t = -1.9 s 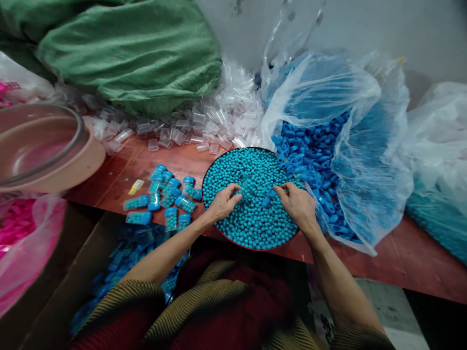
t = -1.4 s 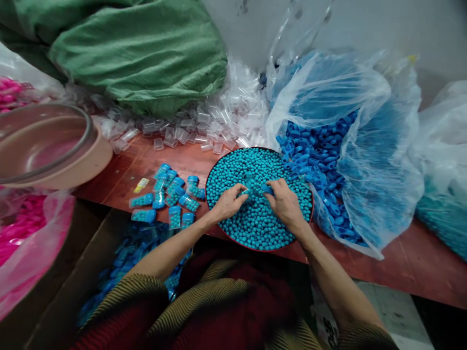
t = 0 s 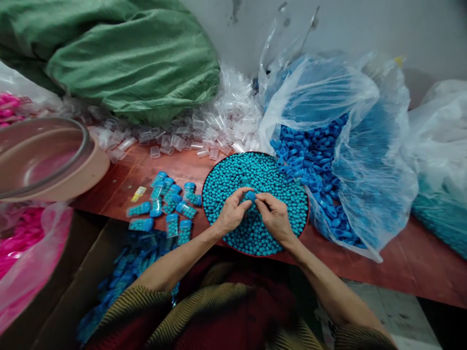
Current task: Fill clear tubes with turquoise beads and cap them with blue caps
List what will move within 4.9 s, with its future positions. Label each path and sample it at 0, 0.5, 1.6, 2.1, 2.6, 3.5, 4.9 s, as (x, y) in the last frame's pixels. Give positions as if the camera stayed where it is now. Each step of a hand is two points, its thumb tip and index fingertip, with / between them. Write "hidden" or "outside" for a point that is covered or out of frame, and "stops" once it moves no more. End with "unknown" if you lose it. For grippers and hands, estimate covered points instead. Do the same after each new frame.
clear tube of turquoise beads: (248, 200) (248, 201) (219, 195) (192, 195) stops
blue cap: (250, 195) (250, 197) (227, 195) (199, 195) stops
clear tube of turquoise beads: hidden hidden hidden (244, 190) (246, 192) (247, 192) (251, 204)
blue cap: hidden hidden hidden hidden (273, 185) (253, 190) (250, 191)
left hand: (252, 202)/(254, 190) (252, 201)/(253, 191) (222, 199)/(222, 190) (240, 194)/(240, 188) (250, 199)/(247, 193) (250, 195)/(252, 187) (253, 197)/(252, 184)
right hand: (256, 200)/(251, 201) (259, 197)/(256, 185) (231, 218)/(235, 193) (288, 180)/(286, 182) (267, 190)/(271, 190) (257, 192)/(255, 193) (243, 218)/(250, 186)

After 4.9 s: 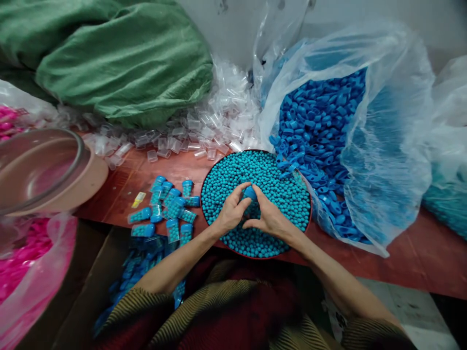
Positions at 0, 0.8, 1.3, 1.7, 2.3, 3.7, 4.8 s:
clear tube of turquoise beads: (250, 206) (220, 196) hidden hidden hidden hidden hidden
blue cap: (249, 193) (226, 193) hidden hidden hidden hidden hidden
clear tube of turquoise beads: hidden hidden (236, 191) (247, 190) (248, 190) (247, 201) (251, 209)
blue cap: hidden hidden (285, 170) (273, 181) (264, 190) (250, 197) (250, 197)
left hand: (252, 200)/(251, 185) (225, 196)/(226, 188) (228, 192)/(229, 188) (250, 195)/(248, 190) (251, 195)/(251, 191) (251, 197)/(252, 190) (251, 198)/(252, 194)
right hand: (243, 221)/(249, 187) (243, 213)/(244, 191) (283, 172)/(288, 167) (272, 185)/(273, 182) (268, 192)/(267, 188) (255, 200)/(251, 202) (240, 218)/(247, 189)

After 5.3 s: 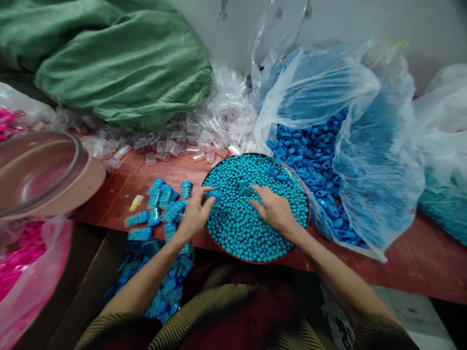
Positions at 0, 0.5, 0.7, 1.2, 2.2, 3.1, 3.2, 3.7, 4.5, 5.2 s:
clear tube of turquoise beads: (207, 198) (178, 195) stops
blue cap: (214, 196) (182, 191) stops
clear tube of turquoise beads: hidden (241, 189) (243, 189) (246, 191) (246, 190) (249, 196) (248, 196) (248, 200) (247, 201) (246, 213)
blue cap: hidden (270, 177) (262, 183) (262, 188) (251, 187) (253, 193) (253, 193) (251, 196) (249, 196) (244, 202)
left hand: (214, 198)/(215, 191) (234, 195)/(233, 188) (245, 194)/(243, 186) (250, 194)/(248, 189) (251, 194)/(250, 181) (253, 200)/(253, 182) (253, 200)/(253, 183) (256, 207)/(255, 188) (250, 204)/(250, 185) (252, 205)/(250, 199)
right hand: (252, 199)/(253, 185) (268, 180)/(271, 179) (262, 185)/(260, 181) (267, 191)/(264, 187) (256, 190)/(250, 187) (260, 196)/(255, 192) (260, 196)/(255, 191) (258, 200)/(251, 198) (251, 205)/(249, 187) (237, 221)/(242, 191)

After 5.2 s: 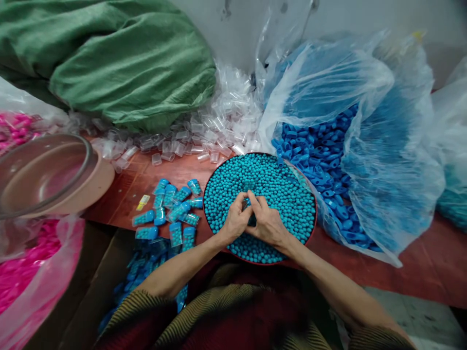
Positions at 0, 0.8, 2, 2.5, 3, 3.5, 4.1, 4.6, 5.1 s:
clear tube of turquoise beads: (250, 213) (249, 206) (173, 196) (170, 207) stops
blue cap: (248, 201) (253, 203) (182, 192) (176, 201) stops
clear tube of turquoise beads: hidden hidden (248, 184) (248, 185) (254, 185) (247, 186) (250, 193) (252, 192) (254, 190)
blue cap: hidden hidden hidden (275, 179) (265, 185) (267, 192) (261, 192) (257, 190) (263, 187)
left hand: (256, 204)/(254, 199) (253, 210)/(251, 203) (179, 197)/(175, 189) (242, 190)/(243, 182) (254, 190)/(253, 182) (248, 190)/(249, 185) (249, 194)/(249, 193) (259, 196)/(257, 187) (257, 195)/(256, 182)
right hand: (241, 221)/(246, 190) (256, 205)/(250, 196) (295, 180)/(290, 179) (279, 188)/(275, 181) (270, 193)/(270, 187) (275, 195)/(269, 189) (272, 195)/(266, 191) (262, 191)/(253, 186) (265, 191)/(260, 185)

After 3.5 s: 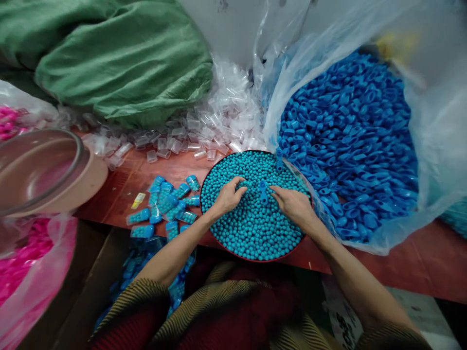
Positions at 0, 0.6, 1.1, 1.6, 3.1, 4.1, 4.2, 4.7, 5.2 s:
clear tube of turquoise beads: (244, 185) (247, 192) (249, 190) (251, 189) (242, 184) (256, 201) (256, 199) (236, 201) hidden
blue cap: (264, 191) (258, 191) (253, 189) (260, 185) (245, 177) (251, 196) (250, 192) (232, 194) hidden
left hand: (245, 189)/(246, 184) (246, 193)/(246, 191) (255, 195)/(254, 186) (253, 194)/(252, 180) (248, 180)/(246, 173) (257, 199)/(255, 192) (256, 197)/(254, 186) (236, 195)/(238, 187) (164, 201)/(153, 187)
right hand: (271, 193)/(265, 187) (269, 193)/(263, 189) (258, 189)/(250, 185) (261, 190)/(257, 183) (256, 191)/(250, 178) (247, 210)/(250, 189) (245, 209)/(251, 183) (232, 218)/(234, 183) (321, 229)/(334, 216)

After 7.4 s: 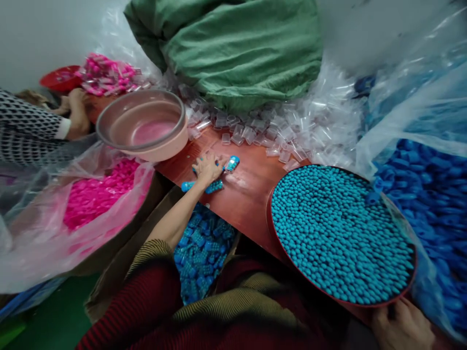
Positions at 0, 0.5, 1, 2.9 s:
bunch of capped bead tubes: (212, 178) (199, 194) hidden hidden
left hand: (225, 158)/(214, 152) (216, 182)/(211, 173) (240, 197)/(224, 177) (250, 183)/(235, 177)
right hand: (381, 297)/(384, 301) (383, 299)/(382, 297) (387, 290)/(380, 283) (365, 298)/(361, 283)

